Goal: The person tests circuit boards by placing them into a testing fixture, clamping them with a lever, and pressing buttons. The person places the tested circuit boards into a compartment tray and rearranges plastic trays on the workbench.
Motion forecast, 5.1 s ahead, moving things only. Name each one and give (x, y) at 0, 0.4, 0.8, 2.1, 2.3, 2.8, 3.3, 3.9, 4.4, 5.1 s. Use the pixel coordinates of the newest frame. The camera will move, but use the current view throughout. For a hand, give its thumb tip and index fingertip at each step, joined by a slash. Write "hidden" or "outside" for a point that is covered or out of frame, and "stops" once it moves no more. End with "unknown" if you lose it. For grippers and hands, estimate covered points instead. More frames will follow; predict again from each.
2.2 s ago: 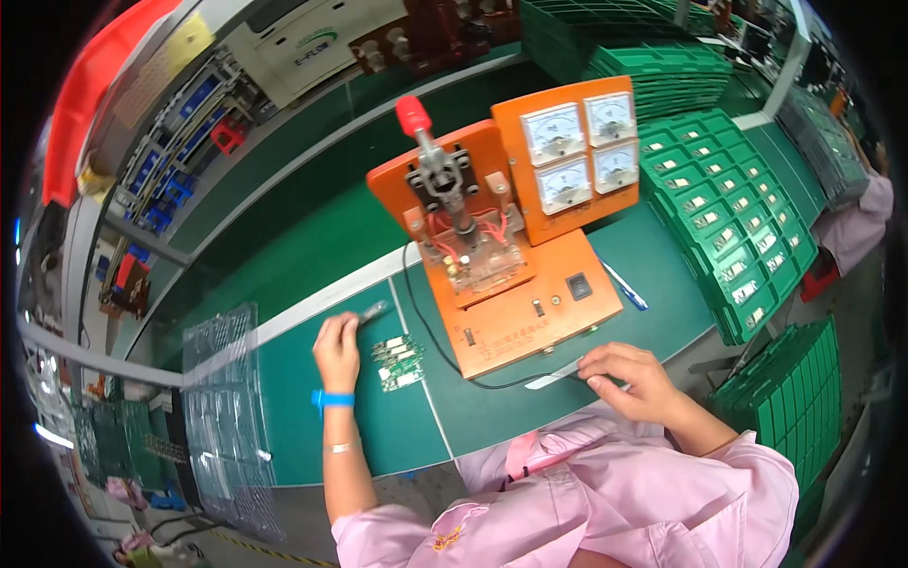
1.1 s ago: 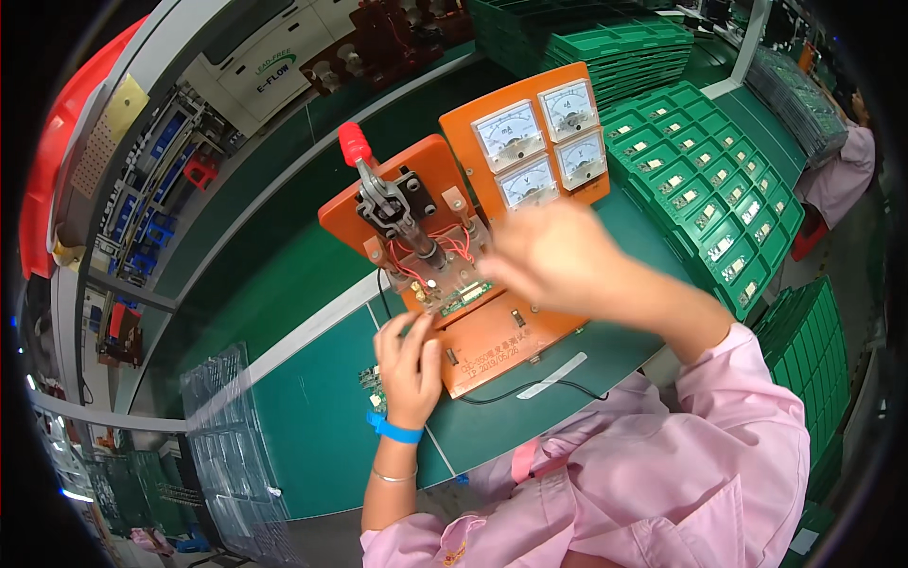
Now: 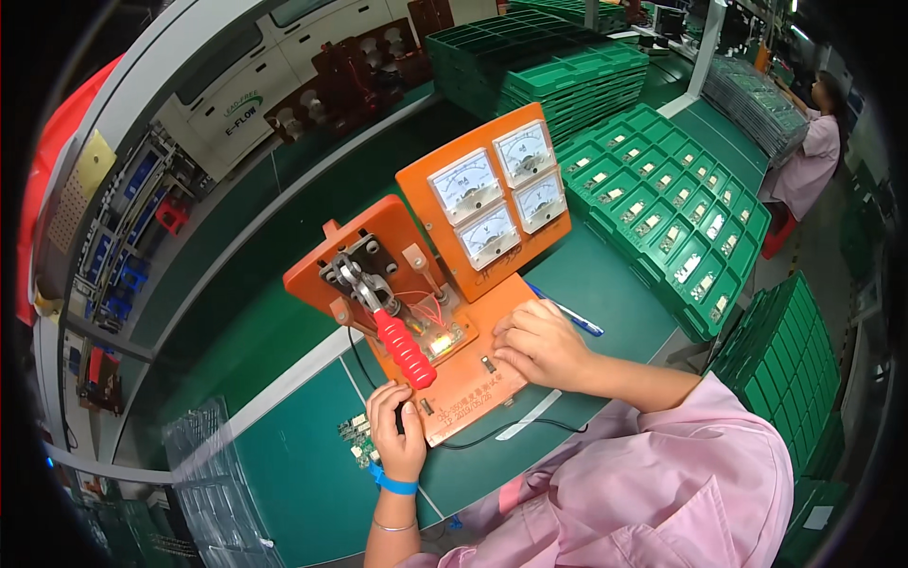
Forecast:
small green circuit board: hidden hidden hidden hidden hidden hidden (353, 406) (320, 377) (304, 387) (439, 341)
right hand: (502, 350)/(505, 346) (502, 357)/(506, 351) (435, 357)/(417, 343) (459, 357)/(436, 331) (434, 398)/(379, 364) (417, 382)/(379, 371) (369, 259)/(361, 240) (539, 282)/(537, 276) (752, 229)/(749, 224) (483, 354)/(473, 331)

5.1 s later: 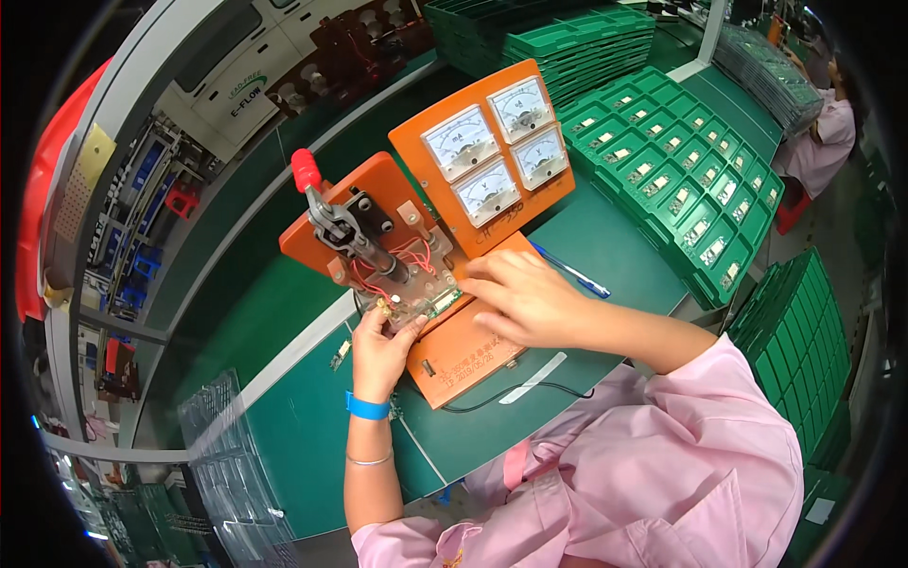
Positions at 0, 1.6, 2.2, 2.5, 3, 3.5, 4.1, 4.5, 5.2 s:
left hand: (418, 322)/(412, 317) (417, 373)/(419, 361) (418, 369)/(419, 357) (426, 359)/(428, 344) (404, 329)/(399, 306) (416, 330)/(411, 304) (420, 335)/(407, 304) stops
right hand: (485, 316)/(475, 294) (507, 313)/(507, 307) (434, 319)/(419, 304) (446, 314)/(432, 306) (520, 304)/(506, 292) (525, 310)/(512, 303) (533, 305)/(524, 303) (537, 308)/(530, 307) (533, 315)/(521, 309)

